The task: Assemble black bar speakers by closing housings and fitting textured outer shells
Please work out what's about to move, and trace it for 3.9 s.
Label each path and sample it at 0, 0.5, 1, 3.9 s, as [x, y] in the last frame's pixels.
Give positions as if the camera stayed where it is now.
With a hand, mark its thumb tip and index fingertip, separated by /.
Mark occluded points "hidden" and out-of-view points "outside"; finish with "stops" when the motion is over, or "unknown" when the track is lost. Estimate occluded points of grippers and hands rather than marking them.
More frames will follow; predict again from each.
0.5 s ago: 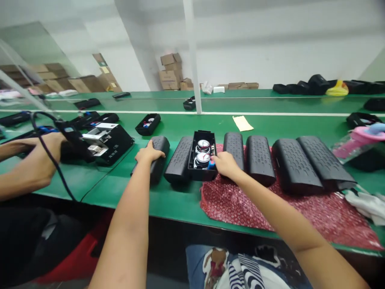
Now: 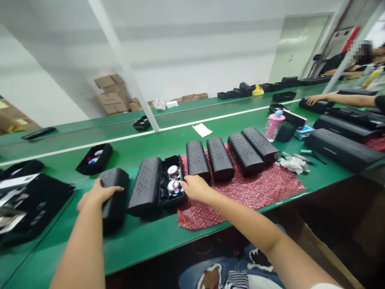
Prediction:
black textured speaker shell: [127, 184] [149, 164] stops
black textured bar speaker: [245, 153] [244, 152] [250, 158] [226, 136]
right hand: [183, 182]/[186, 185] [254, 157]/[258, 159] [256, 185]/[268, 173] [238, 135]/[230, 117]

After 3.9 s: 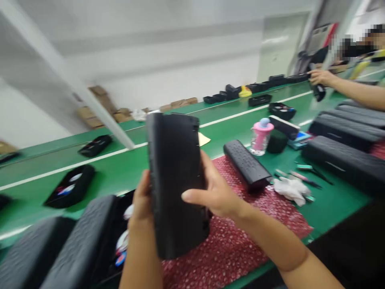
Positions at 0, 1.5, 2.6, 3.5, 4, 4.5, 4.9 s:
black textured bar speaker: [177, 185] [181, 182] [182, 182] stops
right hand: [177, 206]/[185, 151] [179, 196]/[184, 155] [179, 199]/[184, 155] [180, 198]/[186, 153] [186, 198]/[187, 152] [189, 192]/[187, 155] [188, 194]/[188, 154]

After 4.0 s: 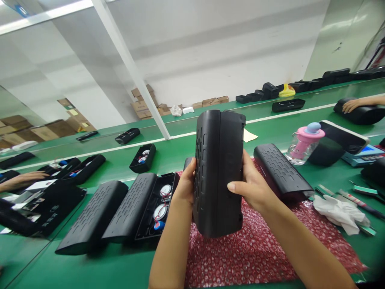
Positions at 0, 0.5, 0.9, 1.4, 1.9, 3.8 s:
left hand: [197, 159]/[214, 162] [201, 159]/[218, 162] [199, 158]/[217, 162] [199, 159]/[217, 163] [199, 158]/[216, 163] [202, 157]/[220, 154]
right hand: [226, 185]/[227, 145] [228, 181]/[227, 148] [227, 182]/[228, 147] [228, 183]/[229, 148] [227, 184]/[228, 147] [233, 174]/[230, 145]

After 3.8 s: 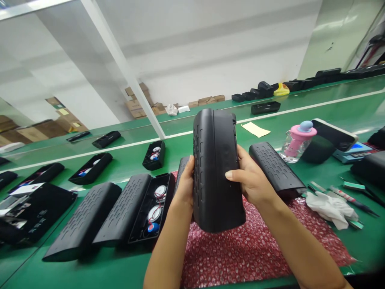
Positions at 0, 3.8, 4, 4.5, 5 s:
black textured bar speaker: [218, 170] [215, 136] [215, 136] hidden hidden
black textured bar speaker: [276, 170] hidden [249, 165] [216, 165] [210, 164]
left hand: [195, 157]/[213, 154] [262, 182]/[248, 174] [251, 169]/[237, 158] [202, 161]/[209, 142] [191, 158]/[206, 152]

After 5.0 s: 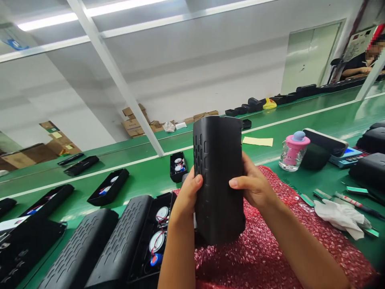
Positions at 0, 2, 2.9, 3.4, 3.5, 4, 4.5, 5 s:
left hand: [200, 175]/[211, 168] [186, 180]/[200, 178] [189, 179]/[205, 174] [193, 177]/[202, 163] [193, 177]/[201, 163] [193, 178]/[203, 165] unknown
right hand: [228, 183]/[226, 149] [220, 204]/[225, 149] [219, 201]/[226, 150] [219, 201]/[225, 150] [219, 201]/[226, 150] [219, 202]/[224, 152] [219, 202]/[225, 152] [225, 194]/[229, 145]

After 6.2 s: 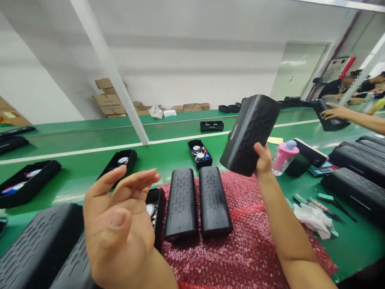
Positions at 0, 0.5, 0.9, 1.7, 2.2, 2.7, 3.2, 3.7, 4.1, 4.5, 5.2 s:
black textured bar speaker: [250, 135] [222, 148] [233, 151] stops
black textured bar speaker: [182, 204] [182, 204] [185, 204] [203, 212] [205, 219] stops
black textured bar speaker: [214, 200] [214, 200] [214, 200] [245, 206] [236, 209] stops
left hand: [129, 203]/[123, 168] [102, 212]/[91, 185] [190, 185]/[185, 174] [207, 209]/[186, 194] [204, 220]/[194, 204] [206, 218]/[191, 203] [207, 216]/[192, 203] [206, 217]/[194, 205] stops
right hand: [247, 140]/[253, 130] [222, 142]/[222, 146] [225, 162]/[227, 159] [234, 200]/[240, 191] [235, 203]/[231, 186] [234, 206]/[229, 185] stops

